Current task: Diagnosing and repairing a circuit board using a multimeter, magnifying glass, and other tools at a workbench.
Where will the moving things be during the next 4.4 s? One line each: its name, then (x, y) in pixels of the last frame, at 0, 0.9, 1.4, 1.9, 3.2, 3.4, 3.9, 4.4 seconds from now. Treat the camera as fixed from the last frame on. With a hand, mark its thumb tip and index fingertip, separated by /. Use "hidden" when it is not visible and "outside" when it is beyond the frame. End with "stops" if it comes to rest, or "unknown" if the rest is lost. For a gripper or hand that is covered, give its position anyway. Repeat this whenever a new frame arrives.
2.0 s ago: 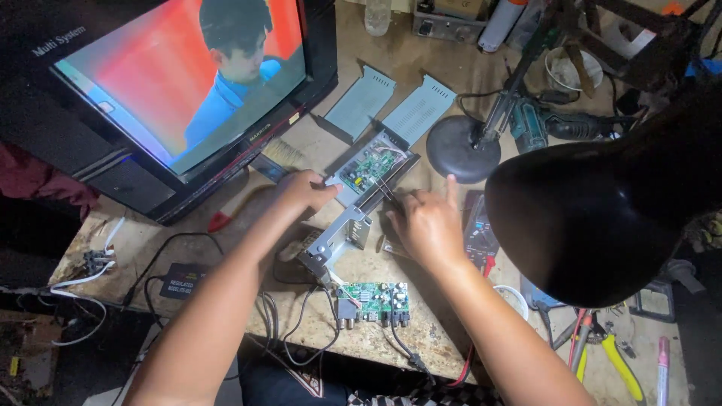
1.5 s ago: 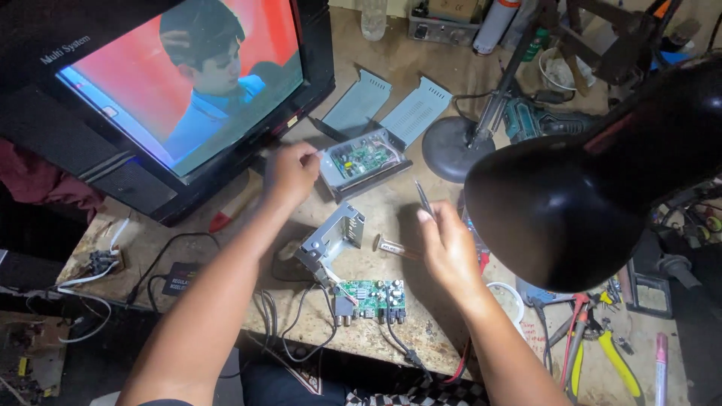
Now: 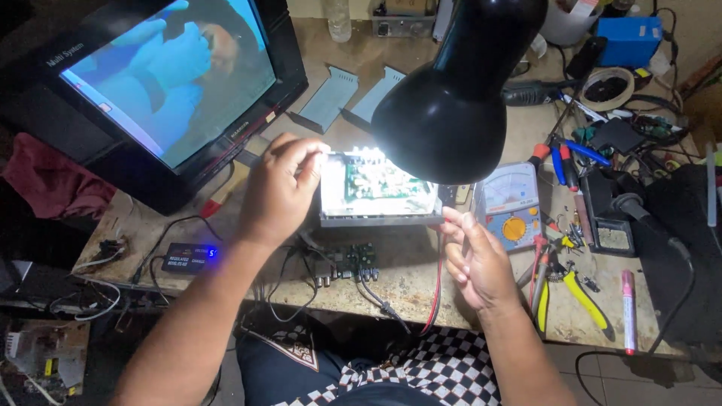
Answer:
open metal receiver case with green circuit board inside: (379, 189) (384, 314) (383, 315) (384, 302) (383, 304) stops
metal tweezers: hidden (461, 314) (456, 312) (456, 296) (453, 296) (459, 300) (462, 299) (436, 291)
left hand: (313, 155)/(320, 146) (353, 342)/(328, 296) (353, 347)/(323, 297) (357, 346)/(329, 294) stops
right hand: (467, 217)/(446, 211) (449, 336)/(443, 324) (444, 340)/(443, 319) (446, 313)/(442, 301) (445, 319)/(443, 302) (447, 323)/(445, 306) (436, 317)/(444, 300) (414, 295)/(429, 308)

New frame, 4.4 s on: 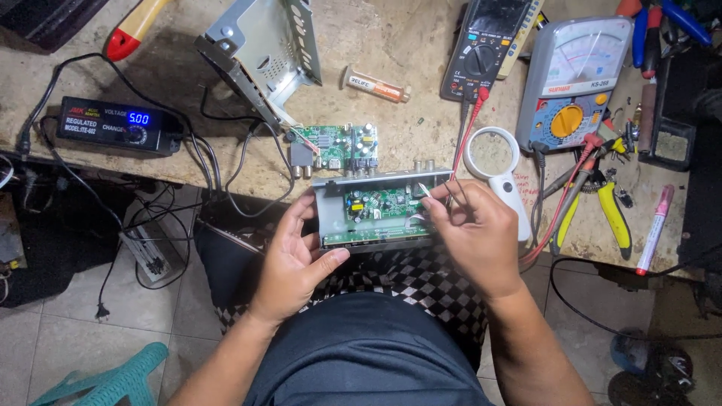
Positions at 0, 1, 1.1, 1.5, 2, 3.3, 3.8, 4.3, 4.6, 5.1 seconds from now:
open metal receiver case with green circuit board inside: (379, 210) (387, 216) (388, 220) (391, 222) (389, 222) (393, 224) (398, 234) (398, 238) stops
metal tweezers: (460, 198) (495, 215) (497, 220) (500, 235) (516, 214) (534, 208) (483, 209) (477, 189) (481, 181) (471, 179)
left hand: (345, 255)/(311, 195) (354, 263)/(315, 196) (354, 265)/(317, 196) (355, 267)/(321, 197) (364, 272)/(316, 192) (366, 278)/(322, 189) (381, 295)/(338, 203) (391, 301)/(347, 206) stops
right hand: (427, 200)/(445, 219) (447, 210)/(474, 237) (446, 218)/(477, 242) (445, 236)/(478, 257) (450, 221)/(487, 247) (468, 207)/(501, 237) (441, 212)/(465, 230) (441, 209)/(443, 212) (443, 204)/(450, 206) (441, 205)/(444, 210)

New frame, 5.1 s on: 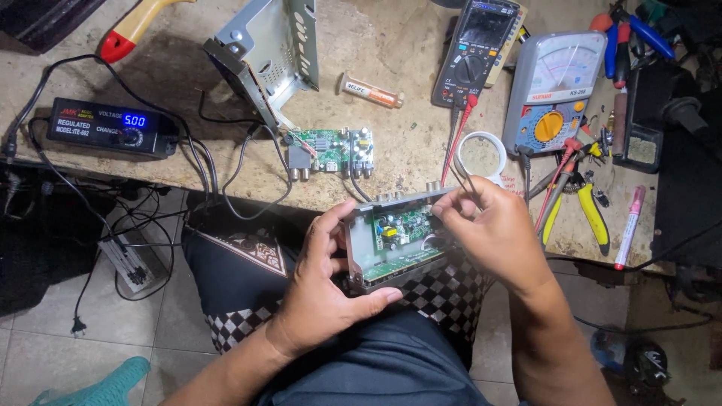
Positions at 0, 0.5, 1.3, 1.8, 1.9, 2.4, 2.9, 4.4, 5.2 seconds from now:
open metal receiver case with green circuit board inside: (398, 240) (399, 242) (406, 246) (406, 247) (404, 244) (371, 240) (369, 235) (377, 246) (381, 248)
metal tweezers: (465, 180) (465, 180) (465, 181) (458, 188) (454, 188) (523, 159) (506, 180) stops
left hand: (396, 296)/(352, 204) (398, 298)/(357, 205) (415, 307)/(370, 213) (415, 305)/(374, 216) (411, 302)/(368, 212) (347, 300)/(302, 213) (345, 292)/(303, 213) (383, 310)/(331, 223) (388, 314)/(334, 229)
right hand: (436, 205)/(440, 211) (439, 206)/(438, 211) (446, 209)/(441, 213) (443, 208)/(452, 218) (443, 208)/(469, 224) (519, 173)/(524, 188) (456, 216)/(456, 210) (427, 238)/(435, 238) (428, 231)/(447, 244)

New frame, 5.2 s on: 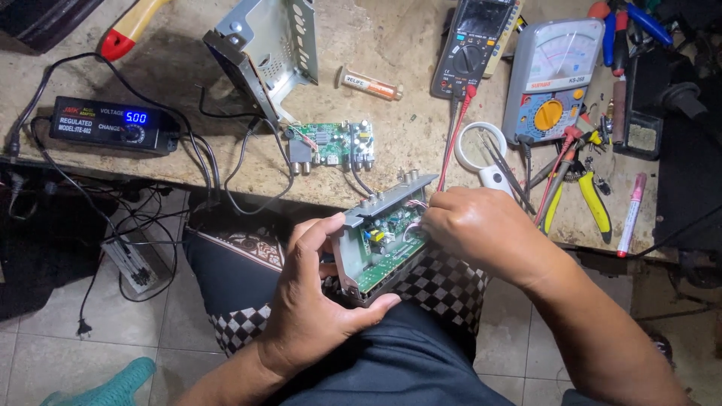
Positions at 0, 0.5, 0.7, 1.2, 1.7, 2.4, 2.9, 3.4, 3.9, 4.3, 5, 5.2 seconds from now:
open metal receiver case with green circuit board inside: (386, 237) (389, 229) (391, 227) (395, 223) (395, 220) (390, 215) (374, 212) (364, 219) (362, 230) (338, 266) (283, 277) (308, 284)
left hand: (394, 303)/(339, 218) (396, 293)/(337, 207) (392, 292)/(335, 207) (385, 285)/(325, 199) (381, 281)/(321, 198) (369, 275)/(312, 198) (363, 281)/(312, 201) (348, 275)/(304, 200) (335, 286)/(300, 207) (306, 310)/(282, 230) (264, 319)/(235, 232) (294, 314)/(272, 213)
right hand: (432, 222)/(450, 233) (429, 229)/(428, 224) (439, 235)/(425, 217) (441, 229)/(426, 213) (428, 224)/(424, 208) (429, 221)/(425, 206) (426, 212)/(428, 219) (416, 216)/(419, 215) (430, 211)/(434, 198) (396, 190)/(400, 155) (357, 191)/(367, 127) (401, 317)/(369, 187)

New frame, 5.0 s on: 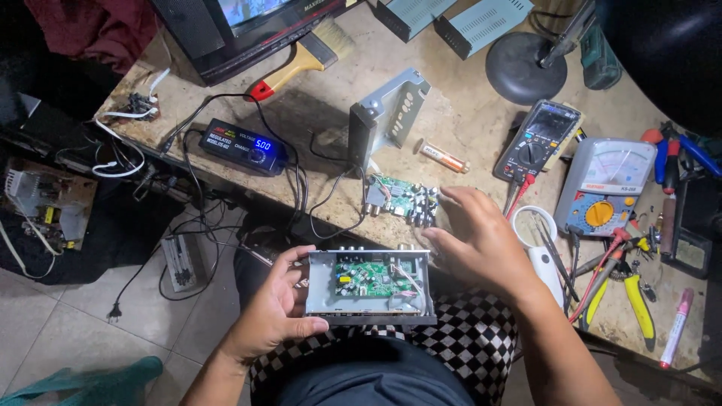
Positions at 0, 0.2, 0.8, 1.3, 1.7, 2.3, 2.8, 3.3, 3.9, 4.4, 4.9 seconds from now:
open metal receiver case with green circuit board inside: (370, 286) (402, 292) (494, 242) (472, 206) (481, 231) stops
empty gray metal chassis with black front panel: (387, 117) (387, 117) (387, 117) (387, 117) (387, 117) (387, 117) (387, 117) (387, 117) (387, 117) (372, 60) (396, 20)
bare green circuit board with connectors: (402, 200) (402, 200) (402, 200) (402, 200) (402, 200) (402, 200) (402, 200) (402, 200) (402, 200) (390, 157) (395, 121)
short black cable with plug: (420, 239) (420, 239) (420, 239) (420, 239) (420, 239) (420, 239) (432, 253) (434, 253) (423, 317) hidden hidden
left hand: (326, 327)/(314, 248) (357, 327)/(350, 240) (389, 224)/(364, 191) (398, 222)/(394, 207) (393, 221)/(394, 200) (414, 223)/(408, 197) (417, 224)/(408, 194) (416, 224)/(408, 194) (374, 171)/(327, 127) (362, 105)/(352, 102) (383, 52)/(363, 33)
right hand: (426, 237)/(442, 189) (448, 355)/(442, 235) (482, 295)/(542, 223) (456, 243)/(499, 198) (420, 193)/(418, 191) (411, 186)/(411, 189) (419, 182)/(413, 186) (426, 180)/(426, 181) (429, 305)/(441, 303) (388, 221)/(401, 192) (390, 302)/(378, 279)

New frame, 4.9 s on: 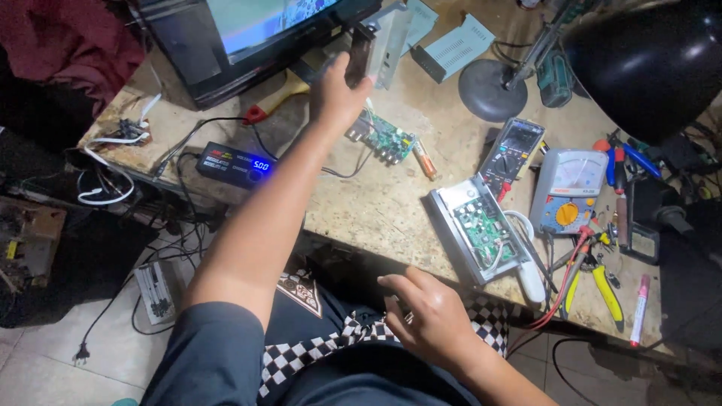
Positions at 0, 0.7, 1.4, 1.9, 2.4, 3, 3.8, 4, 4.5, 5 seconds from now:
open metal receiver case with green circuit board inside: (476, 230) (483, 226) (421, 224) (406, 218) stops
empty gray metal chassis with black front panel: (381, 47) (370, 80) stops
short black cable with plug: hidden (529, 276) (488, 266) (461, 303) (385, 203) (380, 221) (375, 216) stops
left hand: (370, 76)/(350, 59) (442, 229)/(448, 196) (412, 249)/(395, 230) (449, 316)/(448, 322) (393, 204)/(389, 204) (384, 227)/(383, 225) (382, 233)/(370, 221) stops
right hand: (396, 304)/(383, 284) (521, 262)/(526, 257) (499, 268)/(495, 245) (519, 320)/(499, 302) (436, 208)/(440, 211) (429, 223)/(427, 223) (423, 223)/(426, 224) (420, 223)/(420, 224) stops

